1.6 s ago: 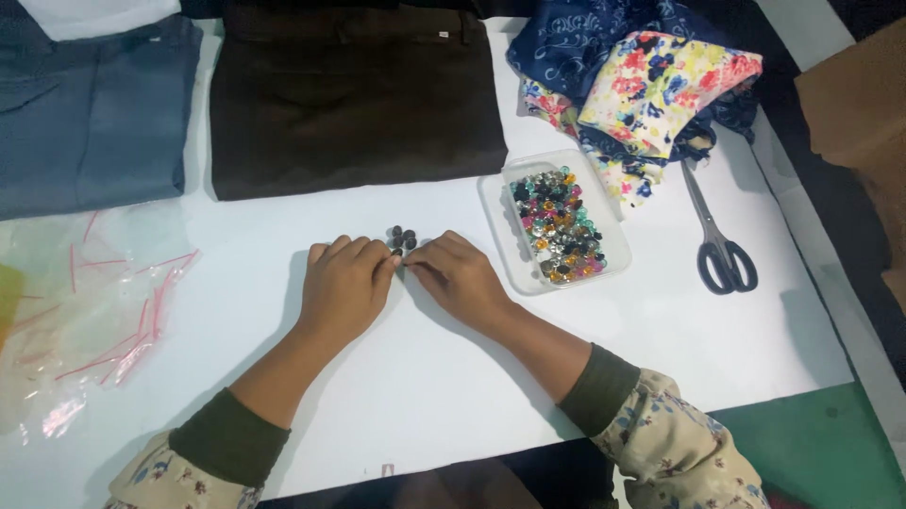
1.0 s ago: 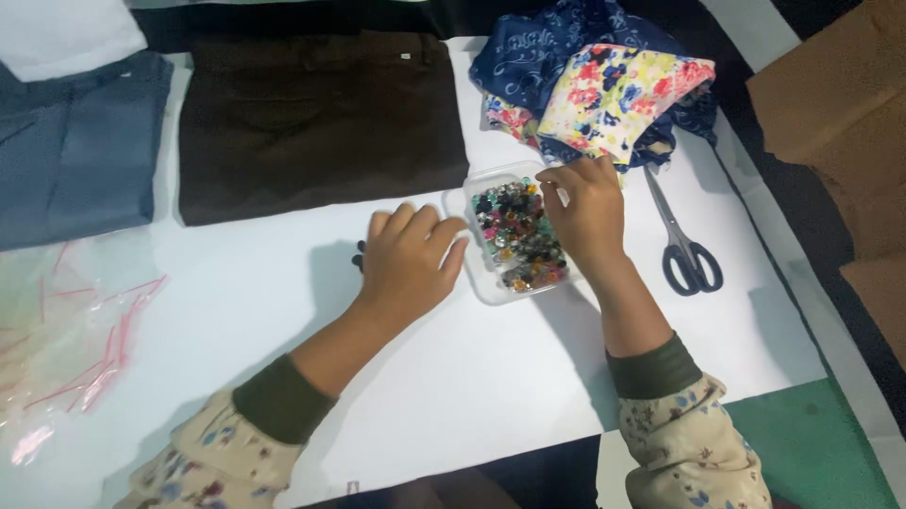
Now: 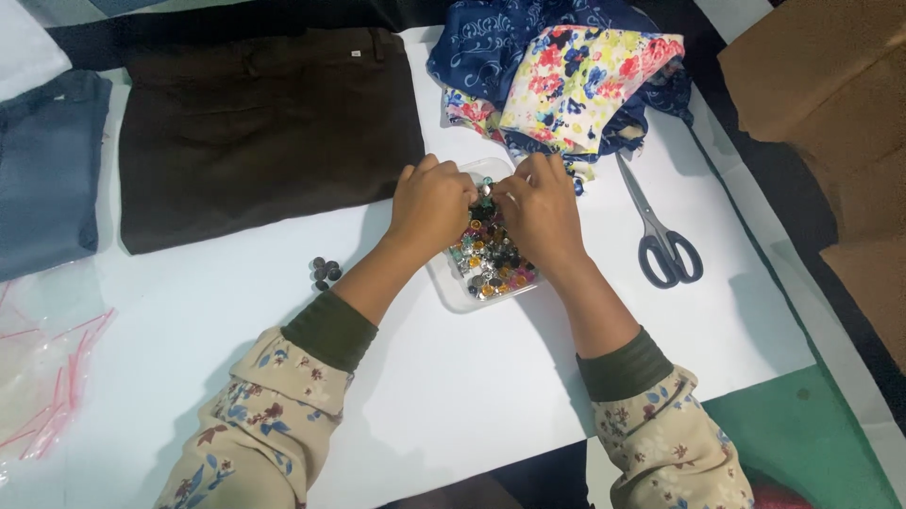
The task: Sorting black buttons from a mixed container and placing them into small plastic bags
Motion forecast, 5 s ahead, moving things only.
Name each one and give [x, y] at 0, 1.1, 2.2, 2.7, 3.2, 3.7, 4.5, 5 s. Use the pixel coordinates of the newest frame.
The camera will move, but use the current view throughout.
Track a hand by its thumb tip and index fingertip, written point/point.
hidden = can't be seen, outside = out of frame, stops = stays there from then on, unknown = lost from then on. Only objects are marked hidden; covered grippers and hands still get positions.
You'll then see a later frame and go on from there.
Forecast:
small clear zip bag: hidden hidden hidden hidden [65, 330] [30, 348] [145, 360] [171, 360]
left hand: [468, 196]/[469, 198] [309, 305]/[297, 286] [276, 304]/[260, 286] outside [49, 353]/[34, 330] [32, 350]/[2, 329] [128, 347]/[130, 340] [189, 336]/[167, 350]
right hand: [499, 193]/[500, 192] [334, 302]/[336, 295] [315, 329]/[315, 327] [120, 365]/[102, 365] [93, 328]/[66, 314] [69, 310]/[23, 298] [148, 330]/[139, 330] [169, 354]/[152, 348]

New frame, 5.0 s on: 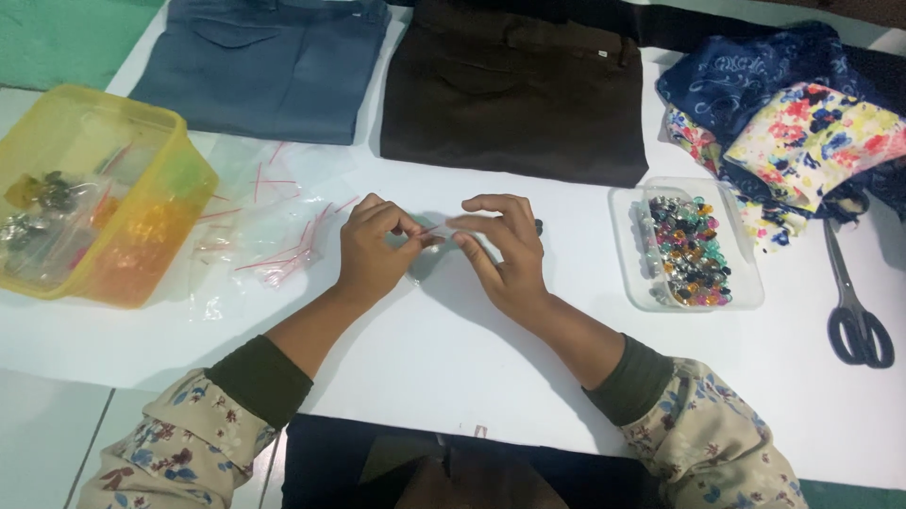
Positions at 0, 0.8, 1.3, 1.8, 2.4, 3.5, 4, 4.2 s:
small clear zip bag: [433, 240] [482, 288] [479, 275] [466, 255] [481, 260] [484, 247] [478, 247] [476, 247]
left hand: [432, 230]/[416, 234] [498, 316]/[489, 288] [495, 300]/[507, 253] [493, 283]/[490, 238] [508, 290]/[498, 242] [504, 279]/[501, 227] stops
right hand: [459, 231]/[450, 221] [486, 288]/[493, 286] [491, 281]/[502, 274] [539, 258]/[548, 242] [509, 253]/[510, 246] [532, 230]/[531, 223] [526, 249]/[524, 239] [529, 250]/[523, 242]

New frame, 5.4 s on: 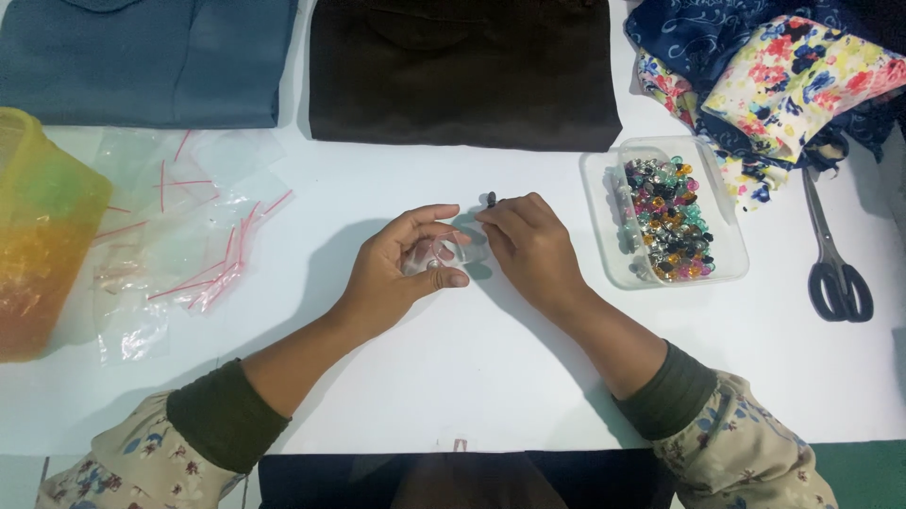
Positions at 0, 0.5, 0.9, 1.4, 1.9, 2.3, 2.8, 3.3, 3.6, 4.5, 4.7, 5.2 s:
left hand: [468, 280]/[455, 212] [464, 275]/[447, 203] [462, 276]/[445, 204] [461, 276]/[444, 204] [463, 276]/[446, 203] [464, 278]/[449, 207] [464, 276]/[448, 205] [464, 278]/[446, 202] [463, 277]/[447, 203] [463, 277]/[445, 203] [459, 266]/[447, 207] [460, 264]/[452, 213]
right hand: [491, 223]/[483, 215] [481, 235]/[474, 224] [510, 209]/[504, 194] [500, 220]/[496, 209] [470, 238]/[467, 226] [506, 218]/[502, 190] [496, 214]/[499, 206] [482, 224]/[480, 207] [493, 218]/[488, 202] [481, 229]/[474, 222] [500, 213]/[488, 188] [490, 213]/[479, 204]

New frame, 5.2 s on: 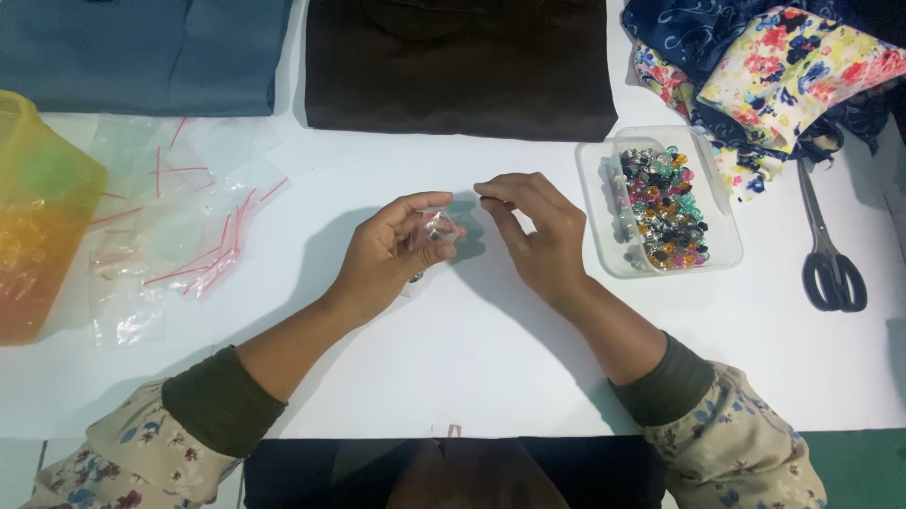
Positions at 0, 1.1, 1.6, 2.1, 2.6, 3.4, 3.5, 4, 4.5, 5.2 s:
small clear zip bag: [430, 238] [456, 237] [439, 263] [374, 307] [234, 313] outside outside outside hidden hidden
left hand: [458, 249]/[450, 199] [441, 234]/[466, 230] [438, 231]/[442, 245] [373, 264]/[372, 280] [209, 319]/[197, 317] outside outside outside [253, 161]/[291, 155] [642, 213]/[654, 211]
right hand: [488, 199]/[476, 189] [477, 225]/[472, 219] [456, 240]/[449, 234] [393, 277]/[395, 278] [259, 301]/[258, 279] outside outside [15, 104]/outside [571, 165]/[544, 148] [731, 225]/[716, 209]

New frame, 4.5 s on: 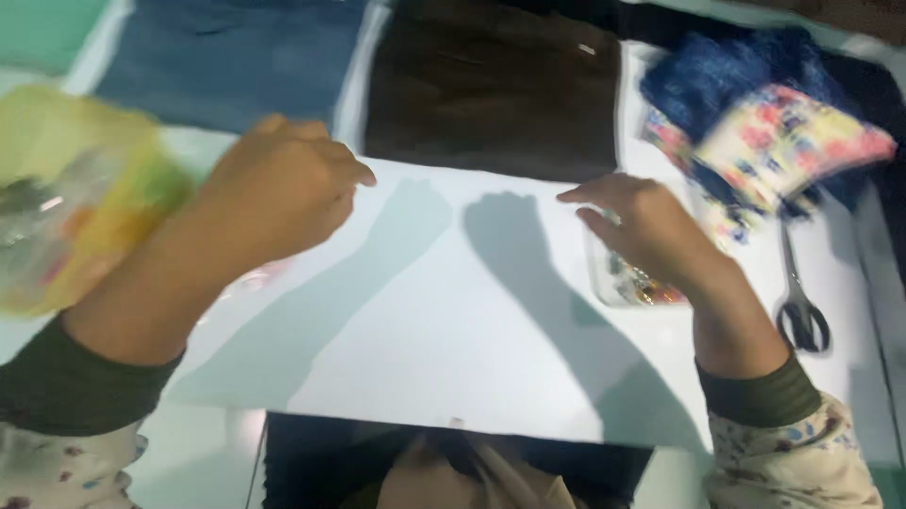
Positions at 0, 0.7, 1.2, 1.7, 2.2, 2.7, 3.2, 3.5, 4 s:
black button: hidden hidden hidden hidden [528, 208] [516, 214] [504, 221] stops
black button: hidden hidden hidden hidden [600, 227] [501, 221] stops
left hand: [340, 188]/[366, 185] [642, 260]/[652, 259] [638, 254]/[642, 251] [645, 257]/[649, 248] [518, 215]/[529, 208] [490, 227]/[498, 221] [528, 222]/[546, 198] [612, 221]/[617, 216] [623, 226]/[623, 212]
right hand: [581, 215]/[562, 199] [716, 279]/[705, 264] [671, 264]/[669, 250] [668, 266]/[668, 253] [603, 236]/[602, 219] [501, 229]/[501, 216] [575, 229]/[570, 212] [653, 210]/[640, 196] [637, 235]/[634, 220]

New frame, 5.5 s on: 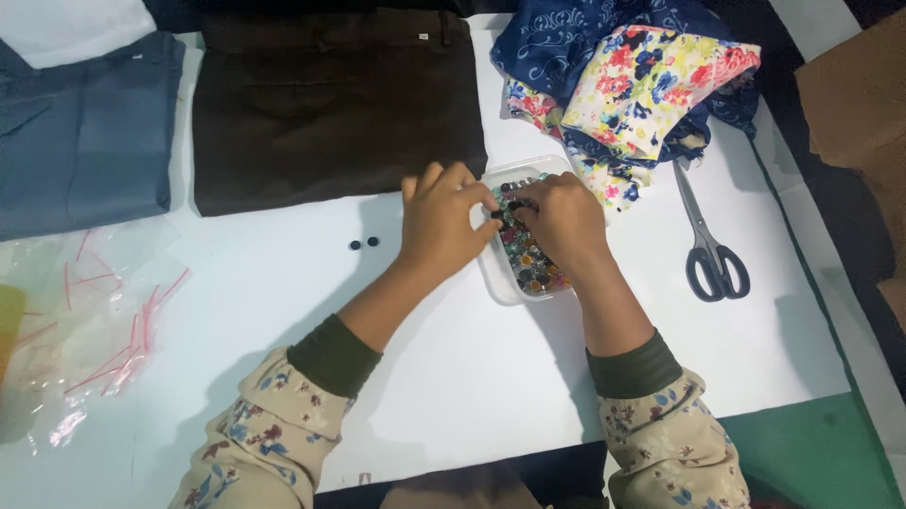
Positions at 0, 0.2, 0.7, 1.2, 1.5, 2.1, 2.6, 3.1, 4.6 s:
black button: [497, 215] [497, 233] [338, 262] [346, 260] [357, 262] [357, 262] [357, 262] [357, 262] hidden
left hand: [491, 225]/[486, 213] [493, 245]/[490, 229] [347, 269]/[337, 258] [357, 264]/[346, 252] [389, 270]/[383, 228] [523, 216]/[526, 216] [522, 213]/[529, 207] [525, 212]/[528, 211] [374, 272]/[363, 264]
right hand: [520, 210]/[519, 195] [522, 212]/[520, 200] [449, 233]/[443, 234] [375, 256]/[376, 255] [465, 213]/[459, 212] [562, 214]/[549, 193] [556, 220]/[548, 209] [555, 226]/[549, 212] [446, 237]/[446, 221]

